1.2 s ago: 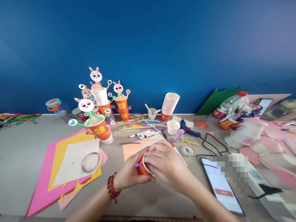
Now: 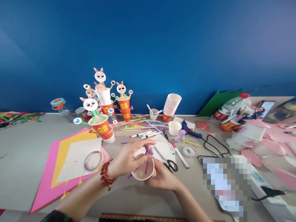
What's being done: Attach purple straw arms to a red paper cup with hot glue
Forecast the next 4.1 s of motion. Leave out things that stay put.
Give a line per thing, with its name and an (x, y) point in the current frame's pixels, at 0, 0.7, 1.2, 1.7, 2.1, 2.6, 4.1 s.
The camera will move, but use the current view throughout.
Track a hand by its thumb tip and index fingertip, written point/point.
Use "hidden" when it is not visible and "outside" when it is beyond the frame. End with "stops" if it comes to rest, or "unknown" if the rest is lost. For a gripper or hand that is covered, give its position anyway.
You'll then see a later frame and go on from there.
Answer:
red paper cup: (143, 169) (149, 167) (151, 167) (148, 164) stops
purple straw bundle with bent arms: (148, 152) (144, 142) (144, 143) (136, 139) (135, 138) (136, 137) (137, 137)
left hand: (148, 156)/(153, 142) (150, 157)/(152, 154) (150, 160)/(150, 161) (149, 160)/(145, 160) (150, 160)/(146, 158) (150, 158)/(145, 157) (151, 155)/(147, 156)
right hand: (148, 180)/(140, 162) (148, 176)/(144, 159) (147, 176)/(143, 157) (146, 175)/(143, 160) (146, 176)/(142, 156) (146, 175)/(142, 155) (146, 174)/(144, 157)

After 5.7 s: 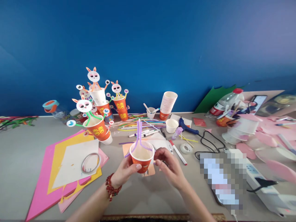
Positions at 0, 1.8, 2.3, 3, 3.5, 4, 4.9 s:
red paper cup: (142, 158) hidden hidden (138, 165) (137, 166) (140, 168) (142, 169)
purple straw bundle with bent arms: (139, 136) (137, 143) (135, 144) (132, 144) (137, 144) (143, 147) (146, 146)
right hand: (155, 160)/(154, 160) (136, 176)/(130, 176) (135, 174)/(130, 180) (153, 152)/(150, 152) (156, 155)/(156, 157) (155, 148)/(151, 146) (141, 148)/(145, 152)

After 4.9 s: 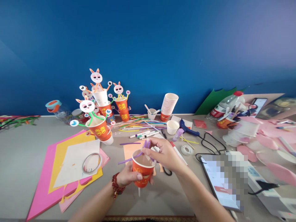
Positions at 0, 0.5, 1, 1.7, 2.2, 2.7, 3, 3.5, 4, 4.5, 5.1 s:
red paper cup: (143, 169) (139, 165) (137, 155) (136, 152) (134, 150) (132, 146) (139, 147) (143, 150) (144, 150) (146, 148) (137, 146)
purple straw bundle with bent arms: (148, 146) (140, 141) (136, 135) (135, 133) (133, 131) (132, 127) (140, 127) (143, 128) (144, 128) (146, 129) (136, 126)
black-handled scissors: (166, 169) (166, 169) (166, 169) (166, 169) (164, 162) (174, 169) (160, 173) (158, 174) (158, 173) (159, 167) (157, 161)
left hand: (142, 179)/(152, 173) (136, 171)/(150, 163) (134, 153)/(145, 153) (133, 148)/(144, 149) (134, 148)/(140, 147) (131, 143)/(138, 143) (139, 145)/(146, 144) (142, 149)/(149, 147) (142, 150)/(150, 148) (145, 149)/(151, 147) (135, 143)/(143, 144)
right hand: (142, 149)/(147, 152) (161, 138)/(159, 133) (139, 175)/(140, 177) (137, 173)/(139, 181) (170, 166)/(171, 166) (174, 175)/(179, 173) (166, 182)/(169, 175) (165, 178)/(168, 175) (165, 176)/(169, 174) (164, 169)/(168, 167) (165, 166)/(164, 159)

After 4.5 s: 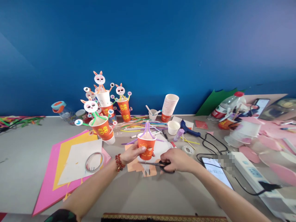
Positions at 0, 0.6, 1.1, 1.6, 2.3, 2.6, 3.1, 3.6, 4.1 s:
red paper cup: (147, 147) (138, 145) (141, 153) (145, 158) (141, 159) (144, 161) (145, 159) (144, 163) (144, 163)
purple straw bundle with bent arms: (147, 128) (137, 126) (142, 132) (147, 137) (143, 136) (146, 139) (147, 140) (146, 141) (155, 148)
left hand: (145, 148)/(152, 147) (136, 142)/(144, 144) (139, 152)/(149, 151) (144, 159)/(151, 153) (137, 157)/(151, 159) (141, 162)/(152, 159) (144, 162)/(148, 151) (139, 163)/(151, 160) (140, 170)/(149, 157)
right hand: (165, 168)/(169, 167) (166, 166)/(164, 159) (163, 164)/(164, 158) (157, 141)/(156, 139) (158, 162)/(155, 144) (158, 163)/(153, 147) (153, 159)/(152, 148) (157, 162)/(153, 153) (159, 167)/(156, 163)

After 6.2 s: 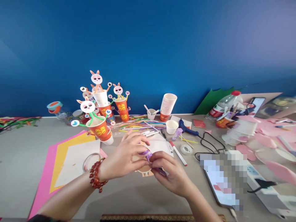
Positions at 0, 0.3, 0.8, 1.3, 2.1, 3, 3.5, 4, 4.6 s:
red paper cup: (143, 162) (145, 161) (143, 161) (143, 162) (143, 162) (143, 165) (143, 169) (141, 174) (144, 169)
purple straw bundle with bent arms: (148, 154) (144, 151) (141, 156) (139, 158) (138, 153) (143, 151) (146, 152) (147, 154) (154, 149)
left hand: (150, 161)/(152, 159) (148, 158)/(151, 157) (148, 160)/(151, 160) (149, 161)/(153, 161) (151, 162)/(151, 160) (151, 163)/(152, 162) (151, 165)/(154, 159) (150, 170)/(154, 166) (149, 159)/(149, 138)
right hand: (155, 168)/(151, 169) (157, 165)/(156, 160) (155, 163)/(153, 164) (155, 163)/(156, 166) (159, 167)/(154, 162) (156, 165)/(157, 169) (154, 167)/(158, 169) (155, 174)/(156, 176) (159, 171)/(157, 172)

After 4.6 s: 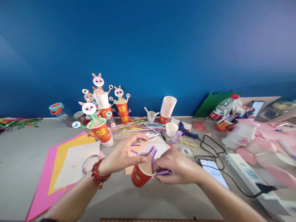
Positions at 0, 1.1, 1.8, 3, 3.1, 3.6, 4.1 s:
red paper cup: (143, 171) (142, 162) (141, 163) (141, 158) (143, 159) (147, 170) (151, 173)
purple straw bundle with bent arms: (153, 151) (153, 147) (151, 147) (144, 144) (147, 144) (145, 147) (145, 148)
left hand: (148, 161)/(148, 140) (140, 165)/(146, 158) (138, 165)/(145, 160) (143, 169)/(138, 151) (140, 169)/(139, 151) (136, 168)/(138, 159) (140, 173)/(144, 166)
right hand: (158, 173)/(156, 175) (153, 166)/(154, 165) (151, 166)/(152, 164) (146, 170)/(141, 148) (146, 167)/(141, 150) (154, 170)/(143, 159) (159, 172)/(147, 162)

